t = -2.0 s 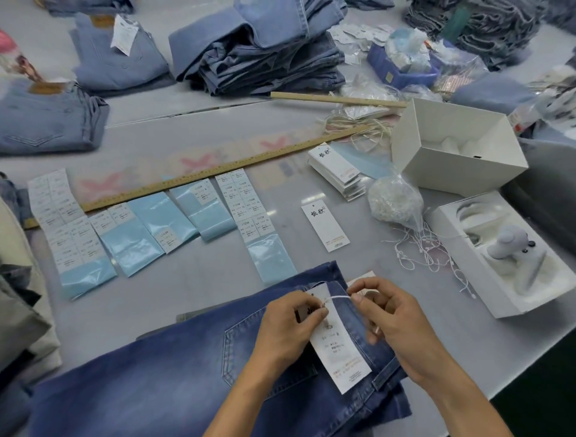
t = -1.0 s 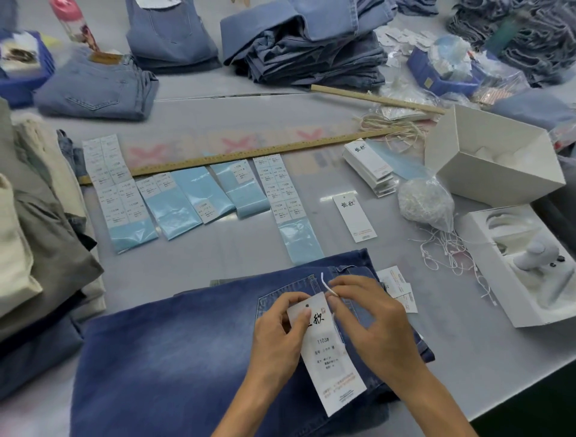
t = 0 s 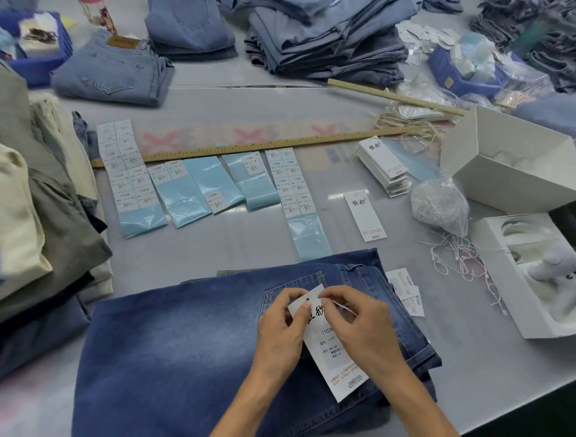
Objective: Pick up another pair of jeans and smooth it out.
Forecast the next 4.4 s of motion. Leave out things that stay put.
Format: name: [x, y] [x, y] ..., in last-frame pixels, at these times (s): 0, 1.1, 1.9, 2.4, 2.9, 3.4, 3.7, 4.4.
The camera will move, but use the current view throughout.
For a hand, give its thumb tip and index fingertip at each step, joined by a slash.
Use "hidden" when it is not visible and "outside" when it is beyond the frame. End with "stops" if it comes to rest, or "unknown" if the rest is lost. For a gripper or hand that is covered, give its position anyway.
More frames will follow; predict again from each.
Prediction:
white paper hang tag: [328, 344] [326, 346] [302, 262] [376, 322] stops
white tag string: [340, 306] [330, 313] [338, 299] hidden hidden hidden [444, 361] hidden
left hand: [309, 299]/[315, 296] [290, 319]/[316, 300] [342, 317]/[366, 280] unknown
right hand: [323, 301]/[319, 298] [308, 311]/[311, 313] [329, 320]/[357, 267] unknown

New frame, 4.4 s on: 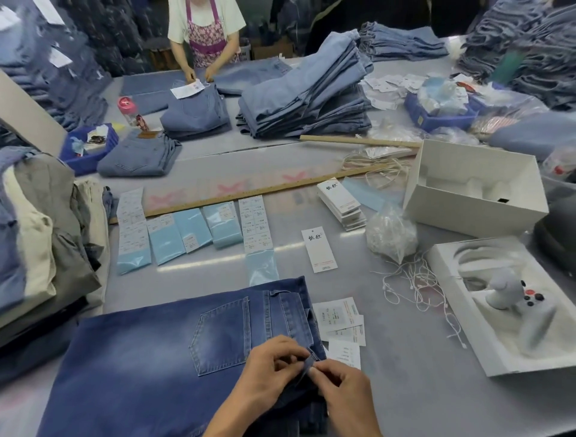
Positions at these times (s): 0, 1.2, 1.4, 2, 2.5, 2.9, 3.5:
white paper hang tag: [344, 356] [330, 383] [325, 376] [339, 394] [323, 373] stops
white tag string: hidden [295, 348] [293, 345] [321, 351] [317, 343] stops
left hand: [301, 364]/[310, 358] [263, 313]/[261, 310] [271, 305]/[271, 302] [316, 347]/[325, 339] [320, 347]/[318, 335] [315, 351]/[313, 342] [313, 352]/[312, 340]
right hand: [304, 374]/[303, 372] [328, 366]/[327, 346] [333, 363]/[333, 343] [326, 359]/[326, 353] [319, 352]/[316, 346] [316, 361]/[313, 353] [313, 360]/[313, 358]

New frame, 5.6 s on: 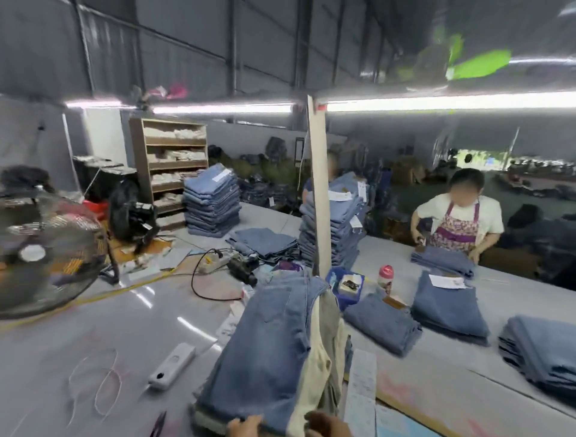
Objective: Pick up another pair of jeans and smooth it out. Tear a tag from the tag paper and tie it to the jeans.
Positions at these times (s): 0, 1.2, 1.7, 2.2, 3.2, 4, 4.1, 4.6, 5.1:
folded medium-blue jeans: hidden hidden hidden hidden outside [549, 421] outside outside outside

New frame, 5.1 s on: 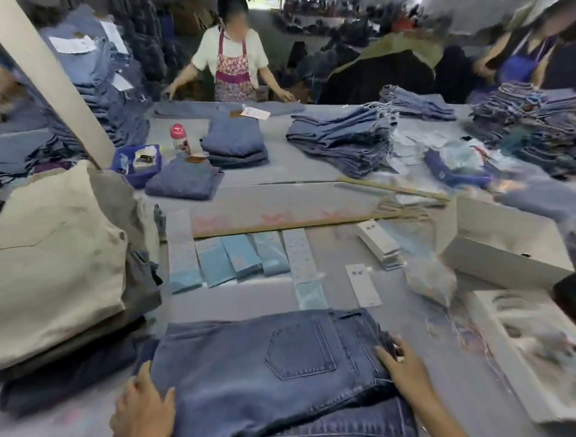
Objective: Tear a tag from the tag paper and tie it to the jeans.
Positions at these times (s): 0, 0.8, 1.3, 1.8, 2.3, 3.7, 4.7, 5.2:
folded medium-blue jeans: [270, 369] [235, 376] [232, 380] [235, 391] [241, 395] [236, 397] [242, 400] [250, 396]
left hand: [170, 401]/[140, 381] [382, 371]/[373, 354] [348, 315]/[344, 312] [363, 312]/[349, 318] [365, 355]/[345, 330] [375, 391]/[373, 361] [302, 325]/[296, 323] [328, 381]/[318, 375]
right hand: [374, 350]/[381, 343] [393, 407]/[397, 375] [385, 391]/[390, 392] [385, 371]/[389, 353] [378, 374]/[372, 371] outside [379, 379]/[383, 356] [368, 377]/[365, 331]

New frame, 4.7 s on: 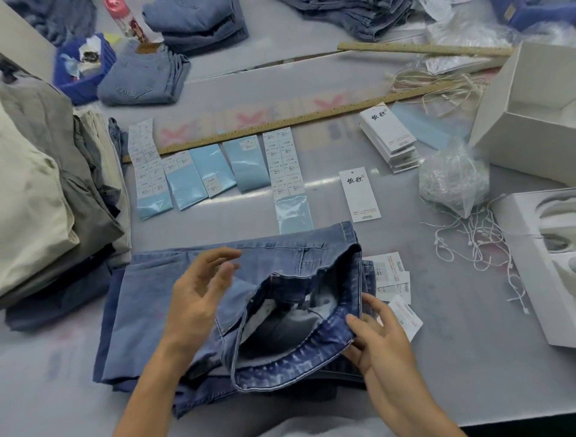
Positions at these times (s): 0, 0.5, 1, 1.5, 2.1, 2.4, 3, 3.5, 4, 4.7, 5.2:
folded medium-blue jeans: [234, 311] [235, 310] [217, 257] stops
left hand: [232, 266]/[236, 260] [261, 331]/[264, 316] [316, 320]/[320, 297] [222, 274]/[231, 268] [220, 187]/[217, 181] [220, 187]/[218, 184] [222, 186]/[217, 182] [220, 195]/[214, 189] [217, 190]/[214, 179] stops
right hand: [344, 315]/[354, 289] [322, 319]/[318, 269] [355, 290]/[368, 255] [290, 300]/[289, 287] [235, 202]/[227, 191] [232, 200]/[227, 188] [241, 205]/[233, 189] [240, 202]/[232, 189] [244, 204]/[233, 187] [237, 195]/[234, 187] [232, 194]/[230, 183]

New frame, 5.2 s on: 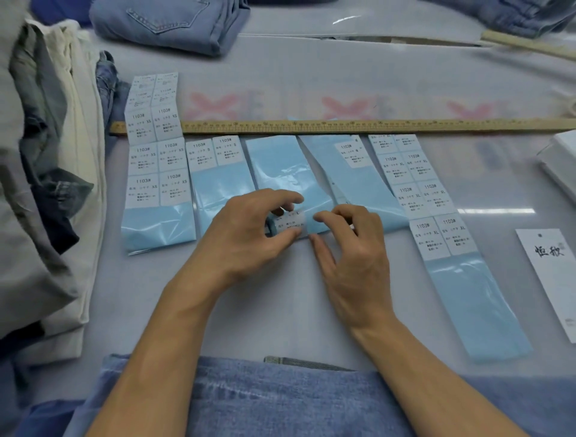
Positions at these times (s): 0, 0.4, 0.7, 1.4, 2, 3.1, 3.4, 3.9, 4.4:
left hand: [297, 230]/[299, 198] [307, 234]/[310, 196] [313, 224]/[304, 205] [310, 217]/[303, 198] [305, 216]/[297, 210] [294, 226]/[282, 187] [290, 205]/[297, 189] [302, 208]/[295, 199] [267, 222]/[300, 194]
right hand: [320, 234]/[325, 213] [319, 235]/[327, 205] [333, 227]/[340, 199] [313, 208]/[309, 219] [305, 209]/[305, 218] [313, 220]/[309, 197] [307, 208]/[306, 177] [304, 209]/[298, 180] [309, 212]/[302, 181]

